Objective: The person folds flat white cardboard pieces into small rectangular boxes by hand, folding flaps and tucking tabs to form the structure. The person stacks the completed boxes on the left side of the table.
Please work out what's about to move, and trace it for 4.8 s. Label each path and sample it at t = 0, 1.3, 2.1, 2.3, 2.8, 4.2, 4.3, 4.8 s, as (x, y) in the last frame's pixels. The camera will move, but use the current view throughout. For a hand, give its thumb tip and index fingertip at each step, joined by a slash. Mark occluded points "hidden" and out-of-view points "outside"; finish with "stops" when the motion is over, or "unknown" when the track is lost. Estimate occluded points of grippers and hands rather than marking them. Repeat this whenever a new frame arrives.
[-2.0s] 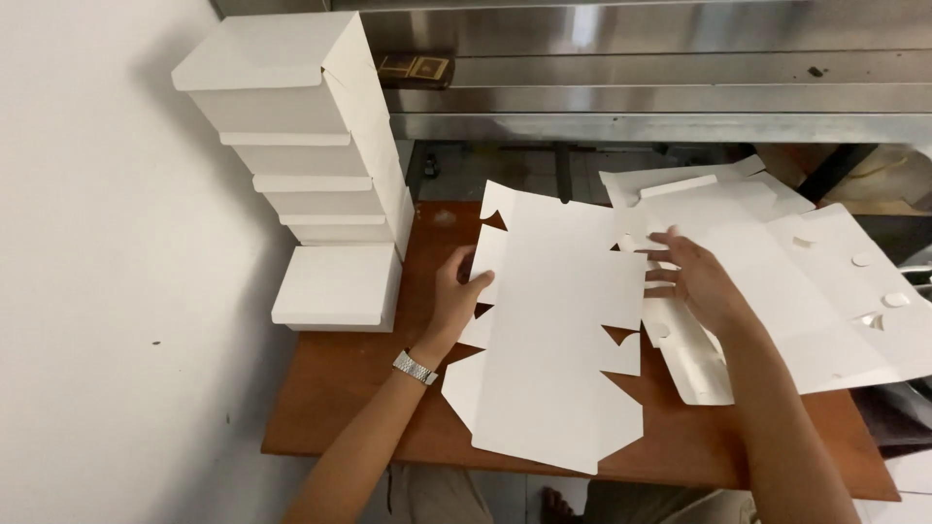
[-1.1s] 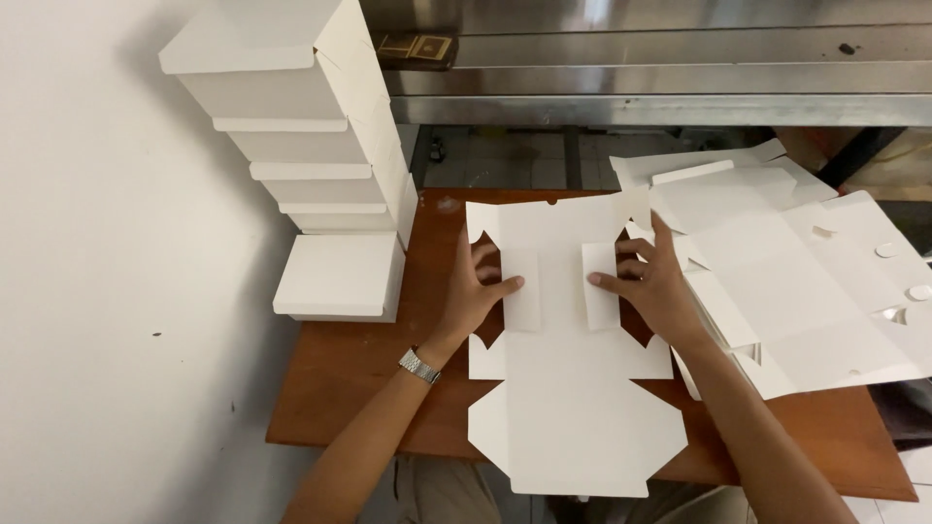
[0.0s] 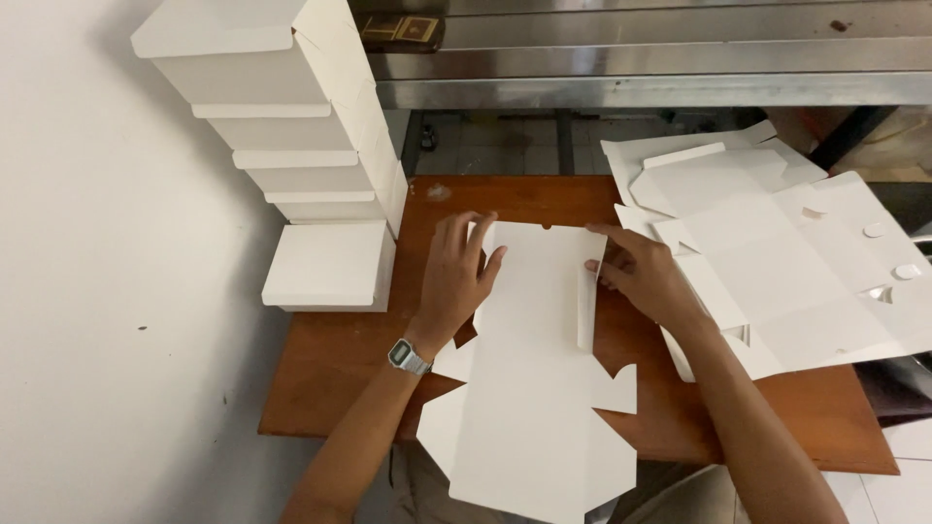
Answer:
white cardboard box blank: (530, 354) (532, 349) (534, 352) (533, 349) (533, 350) (545, 397) stops
left hand: (501, 247)/(496, 214) (594, 293)/(596, 288) (583, 279)/(583, 284) (578, 273)/(579, 276) (506, 211)/(504, 207) (551, 315)/(555, 307) stops
right hand: (596, 269)/(592, 230) (599, 259)/(588, 247) (598, 262)/(590, 248) (588, 282)/(578, 256) (598, 274)/(592, 236) (588, 276)/(585, 273) (589, 274)/(585, 273) (584, 279)/(576, 277)

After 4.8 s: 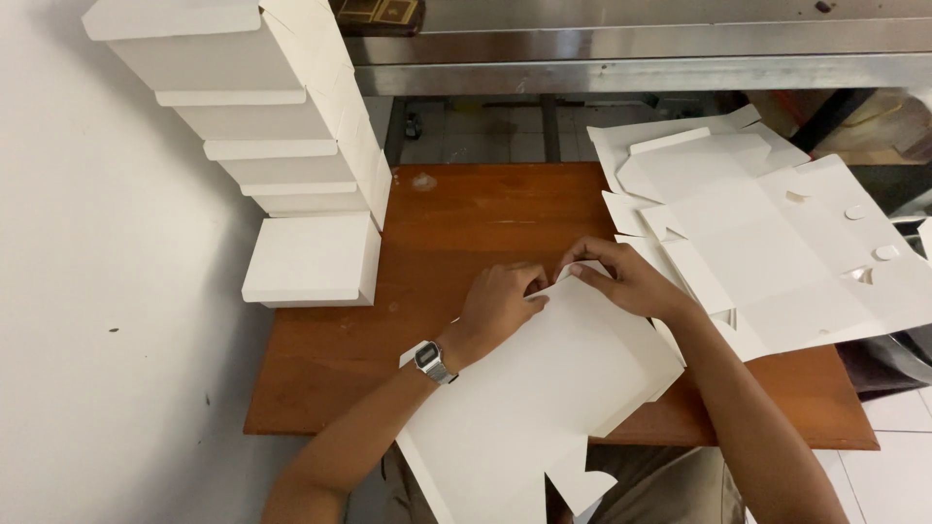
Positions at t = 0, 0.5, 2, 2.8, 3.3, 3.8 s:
white cardboard box blank: (532, 386) (533, 384) (532, 389) (525, 349) (548, 309) (537, 318)
left hand: (542, 297)/(540, 293) (545, 297)/(544, 291) (549, 297)/(551, 271) (499, 253)/(498, 211) (494, 246)/(466, 206) (486, 253)/(473, 199)
right hand: (571, 268)/(563, 266) (574, 263)/(569, 261) (572, 278)/(564, 283) (614, 218)/(605, 220) (595, 266)/(609, 255) (576, 285)/(581, 272)

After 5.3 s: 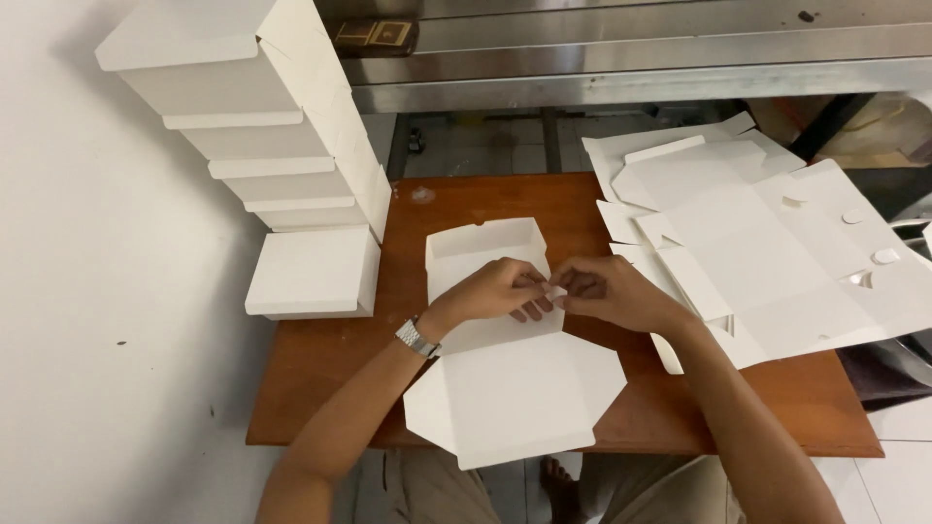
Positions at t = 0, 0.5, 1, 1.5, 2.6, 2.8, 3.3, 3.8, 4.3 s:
white cardboard box blank: (502, 335) (509, 310) (513, 295) (504, 289) (497, 301) (500, 298) (501, 302) (504, 267) (512, 267)
left hand: (550, 292)/(551, 291) (575, 251)/(556, 253) (559, 257)/(553, 251) (565, 290)/(571, 280) (560, 323)/(559, 308) (563, 319)/(563, 312) (562, 311)/(565, 304) (554, 305)/(553, 299) (481, 312)/(486, 318)
right hand: (556, 310)/(549, 283) (565, 278)/(569, 253) (588, 288)/(582, 276) (574, 291)/(562, 289) (569, 309)/(571, 307) (575, 310)/(574, 311) (585, 309)/(587, 314) (570, 311)/(568, 306) (595, 253)/(590, 241)

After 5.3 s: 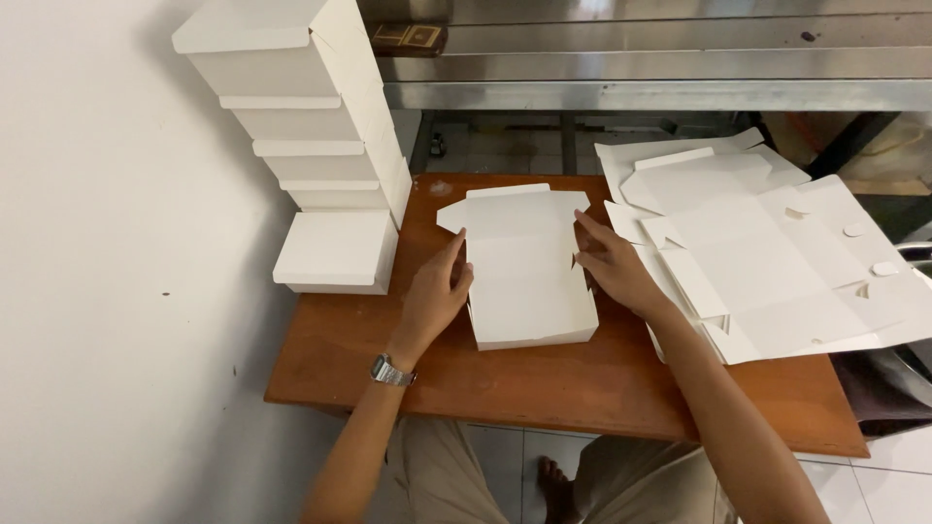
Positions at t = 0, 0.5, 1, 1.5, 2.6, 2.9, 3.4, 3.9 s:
white cardboard box blank: (524, 266) (524, 289) (528, 249) (525, 249) (538, 237) stops
left hand: (470, 267)/(464, 233) (455, 274)/(458, 261) (466, 255)/(463, 244) (491, 269)/(474, 240) (567, 287)/(561, 291) (577, 289)/(575, 294) (569, 290)/(569, 294) (577, 291)/(571, 294)
right hand: (583, 257)/(579, 217) (594, 262)/(588, 259) (595, 249)/(596, 241) (577, 269)/(571, 266) (585, 271)/(587, 272) (583, 273)/(584, 275) (582, 271)/(586, 283) (582, 280)/(585, 291)

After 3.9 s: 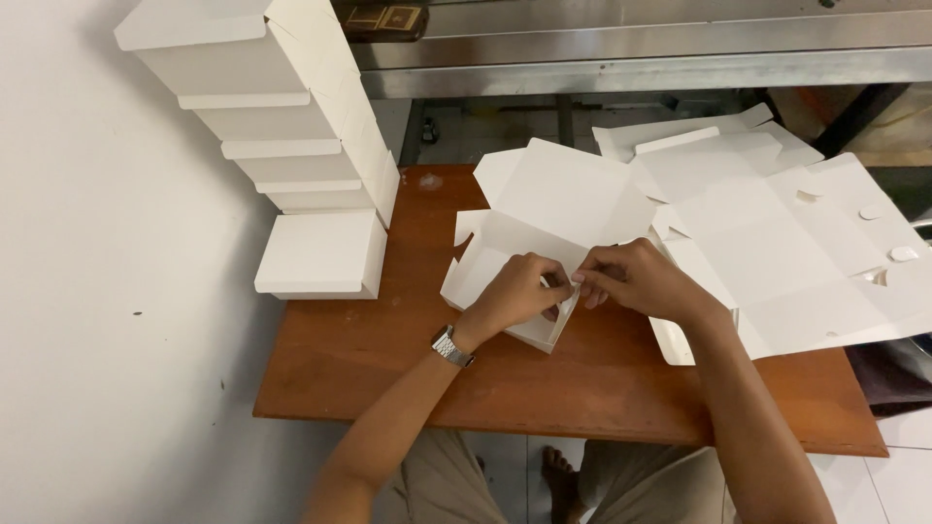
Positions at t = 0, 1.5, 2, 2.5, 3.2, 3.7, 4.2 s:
white cardboard box blank: (536, 237) (555, 288) (561, 345) (560, 347) (565, 350) (557, 348) (563, 358)
left hand: (575, 292)/(569, 294) (472, 248)/(459, 263) (546, 279)/(548, 268) (536, 280)/(540, 275) (537, 285)/(536, 282) (545, 282)/(542, 280) (551, 287)/(547, 281)
right hand: (580, 280)/(583, 291) (848, 285)/(771, 279) (607, 238)/(581, 267) (573, 279)/(575, 277) (568, 287)/(577, 289) (564, 285)/(576, 293) (560, 291)/(570, 300)

